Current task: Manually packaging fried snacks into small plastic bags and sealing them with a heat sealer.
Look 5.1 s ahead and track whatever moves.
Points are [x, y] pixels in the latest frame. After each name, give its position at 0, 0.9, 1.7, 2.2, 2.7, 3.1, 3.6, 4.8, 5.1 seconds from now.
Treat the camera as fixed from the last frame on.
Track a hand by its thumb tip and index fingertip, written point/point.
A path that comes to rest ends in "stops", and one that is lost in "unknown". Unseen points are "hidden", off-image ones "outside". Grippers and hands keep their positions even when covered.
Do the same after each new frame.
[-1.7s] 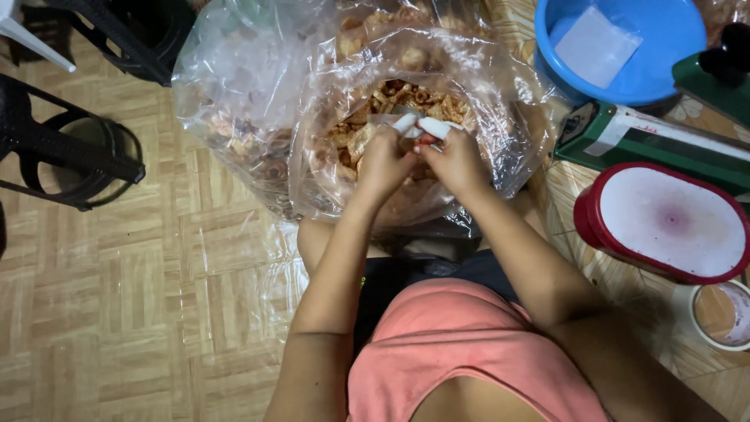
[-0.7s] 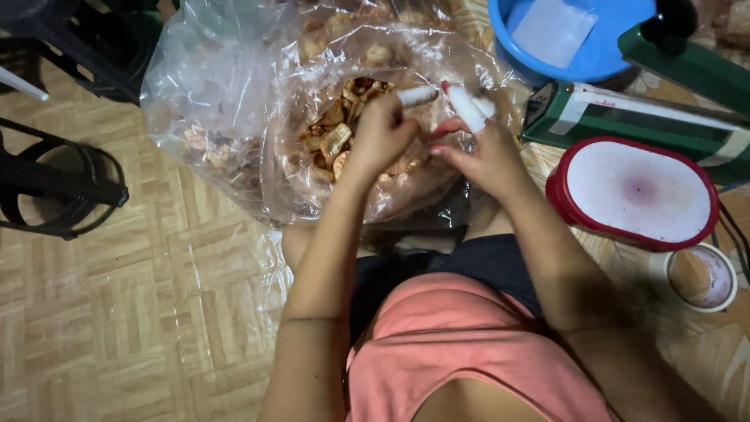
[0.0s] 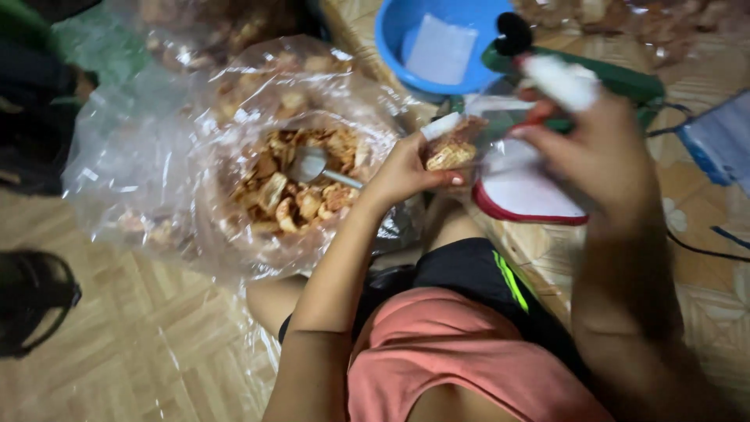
small clear snack bag: [459, 147] [583, 133] [576, 137] [493, 126] [530, 155] [545, 157] [545, 157] [542, 152] [542, 150]
green heat sealer: [574, 100] [574, 100] [574, 100] [574, 100] [540, 109] [567, 108] [577, 105] [582, 96] [584, 95]
left hand: [457, 184]/[459, 121] [592, 132]/[596, 87] [566, 101]/[575, 53] [413, 93]/[404, 68] [472, 97]/[468, 81] [498, 79]/[510, 78] [508, 68]/[523, 54] [562, 10]/[534, 36] [565, 9]/[534, 44]
right hand: [524, 140]/[526, 63] [608, 135]/[640, 109] [642, 109]/[677, 61] [499, 34]/[452, 17] [556, 63]/[536, 58] [567, 84]/[544, 77] [574, 75]/[556, 67] [579, 162]/[578, 134] [571, 162]/[567, 140]

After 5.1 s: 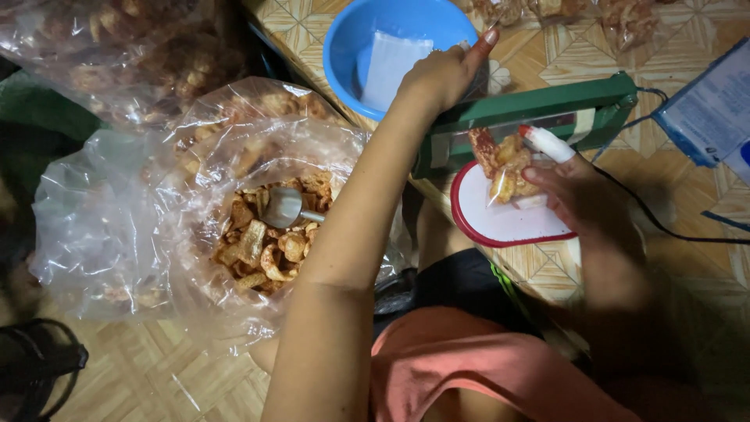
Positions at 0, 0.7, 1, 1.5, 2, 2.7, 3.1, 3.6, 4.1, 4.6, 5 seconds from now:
small clear snack bag: [505, 162] [494, 217] [509, 177] hidden hidden hidden hidden hidden hidden hidden hidden
small clear snack bag: hidden hidden hidden hidden hidden [396, 89] [275, 100] [187, 263] [200, 304] [198, 291] [195, 286]
metal scoop: [286, 207] [286, 207] [286, 207] [286, 207] [286, 207] [286, 207] [286, 207] [269, 211] [277, 194] [268, 217] [276, 229]
green heat sealer: [527, 121] [356, 193] stops
left hand: [491, 36]/[472, 64] [482, 4]/[459, 30] [419, 73]/[397, 90] [403, 142]/[401, 138] [397, 100]/[386, 60] [389, 70]/[377, 55] [254, 93]/[250, 76] [175, 259]/[160, 255] [169, 317]/[177, 295] [191, 292]/[179, 274] [189, 290]/[172, 264]
right hand: [534, 177]/[525, 151] [511, 238]/[516, 202] [552, 177]/[540, 165] [584, 169]/[588, 116] [514, 191]/[510, 155] [501, 226]/[494, 189] [401, 251]/[387, 224] [316, 211]/[320, 214] [302, 177]/[306, 174] [283, 181]/[288, 188] [291, 196]/[301, 208]

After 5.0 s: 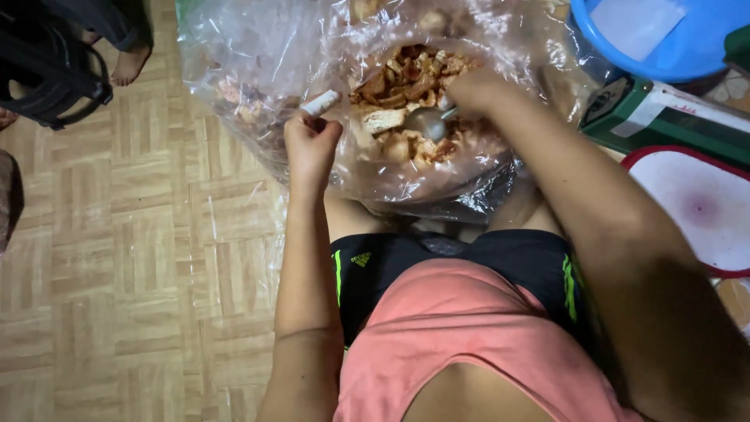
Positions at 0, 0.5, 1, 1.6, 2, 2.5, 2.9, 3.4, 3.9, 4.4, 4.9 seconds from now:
small clear snack bag: [341, 129] [329, 126] [328, 116] [376, 105] [381, 102] [410, 109] [421, 108] [387, 105] [419, 105] [440, 113] [454, 105]
metal scoop: [429, 122] [428, 122] [400, 122] [412, 67] [430, 71] [435, 83] [443, 89] [465, 75] [431, 97] stops
left hand: [335, 129]/[335, 95] [321, 127]/[321, 88] [317, 116]/[317, 74] [375, 98]/[366, 91] [378, 100]/[373, 80] [396, 107]/[395, 101] [404, 104]/[406, 106] [373, 84]/[364, 86] [404, 77]/[417, 59] [433, 62]/[424, 30] [452, 82]/[438, 33]
right hand: [463, 98]/[463, 115] [468, 114]/[462, 121] [439, 136]/[439, 121] [462, 96]/[461, 77] [495, 83]/[498, 80] [486, 99]/[496, 88] [487, 81]/[494, 77] [517, 80]/[530, 78] [438, 94]/[439, 48] [468, 57]/[485, 13] [473, 53]/[490, 2]

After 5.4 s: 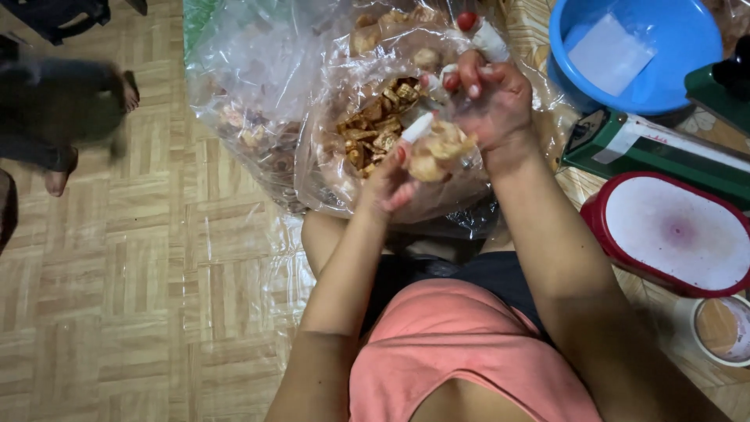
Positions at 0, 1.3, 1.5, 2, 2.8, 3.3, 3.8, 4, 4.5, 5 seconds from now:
small clear snack bag: [437, 150] [317, 133] [308, 139] [340, 140] [426, 160] [441, 172] [447, 172] [447, 175] [443, 165] [440, 156]
long fried snack piece: hidden hidden hidden [400, 124] [491, 130] [487, 148] [475, 151] [463, 154] hidden hidden
left hand: [401, 150]/[438, 120] [278, 156]/[291, 130] [270, 154]/[277, 147] [309, 156]/[297, 124] [403, 179]/[385, 113] [413, 171]/[398, 107] [420, 182]/[402, 112] [419, 181]/[401, 110] [426, 171]/[406, 104] [422, 161]/[401, 103]
right hand: [483, 71]/[485, 75] [394, 135]/[390, 140] [370, 133]/[373, 131] [407, 132]/[413, 100] [508, 146]/[553, 102] [503, 166]/[548, 111] [499, 170]/[531, 128] [490, 174]/[515, 128] [474, 158]/[492, 117] [508, 137]/[503, 91]

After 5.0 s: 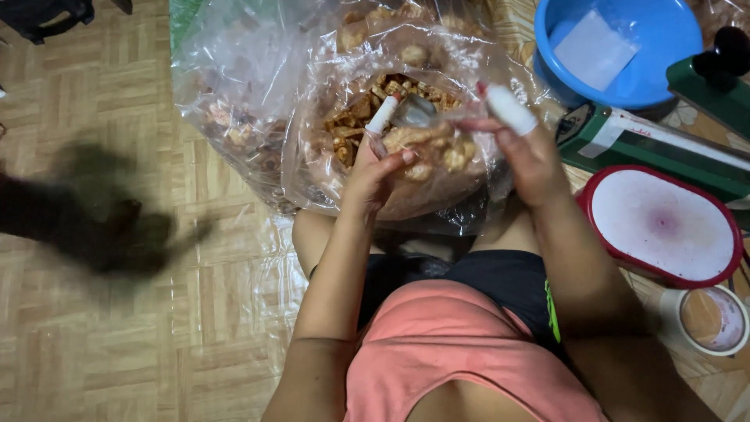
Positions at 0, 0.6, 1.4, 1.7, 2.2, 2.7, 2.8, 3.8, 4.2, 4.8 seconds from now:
small clear snack bag: [431, 150] [464, 181] [254, 156] [239, 167] [375, 150] [461, 167] [467, 167] [704, 225] [703, 239] [696, 214]
left hand: [413, 156]/[392, 99] [451, 205]/[460, 157] [264, 177]/[244, 155] [248, 188]/[227, 169] [377, 188]/[349, 133] [454, 206]/[443, 134] [461, 206]/[450, 133] [728, 244]/outside outside [696, 164]/[714, 108]
right hand: [496, 129]/[491, 85] [494, 157]/[475, 84] [354, 145]/[345, 119] [344, 145]/[334, 120] [447, 107]/[458, 53] [499, 165]/[500, 131] [516, 160]/[514, 127] outside outside outside

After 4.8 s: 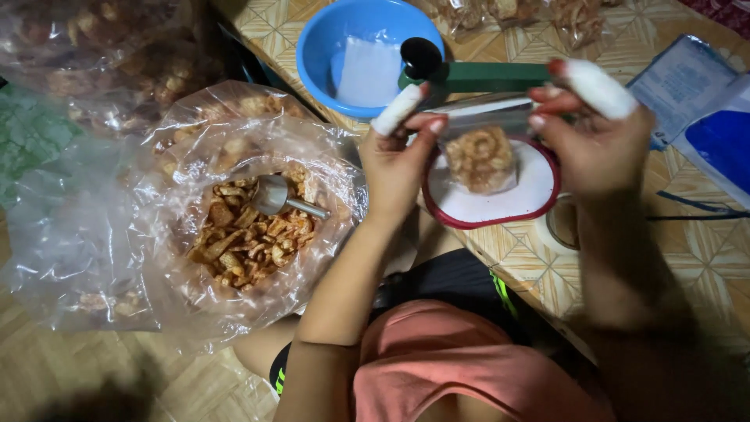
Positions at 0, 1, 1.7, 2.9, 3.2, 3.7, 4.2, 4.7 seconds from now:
small clear snack bag: [482, 152] [479, 145] [491, 141] [491, 141] [491, 141] [491, 141] [491, 141] [477, 154]
green heat sealer: [486, 105] [478, 111] [492, 110] [492, 91] [489, 88] [492, 98] [478, 97] [491, 111]
left hand: [438, 129]/[417, 90] [410, 117]/[405, 104] [431, 89]/[442, 82] [467, 29]/[445, 40] [468, 25]/[446, 42] [462, 33]/[444, 45] outside/[438, 1] [476, 161]/[457, 154]
right hand: [535, 120]/[548, 97] [477, 65]/[465, 62] [490, 82]/[470, 80] [475, 68]/[484, 77] [470, 62]/[480, 75] [484, 65]/[488, 60] [533, 14]/outside [483, 172]/[504, 132]

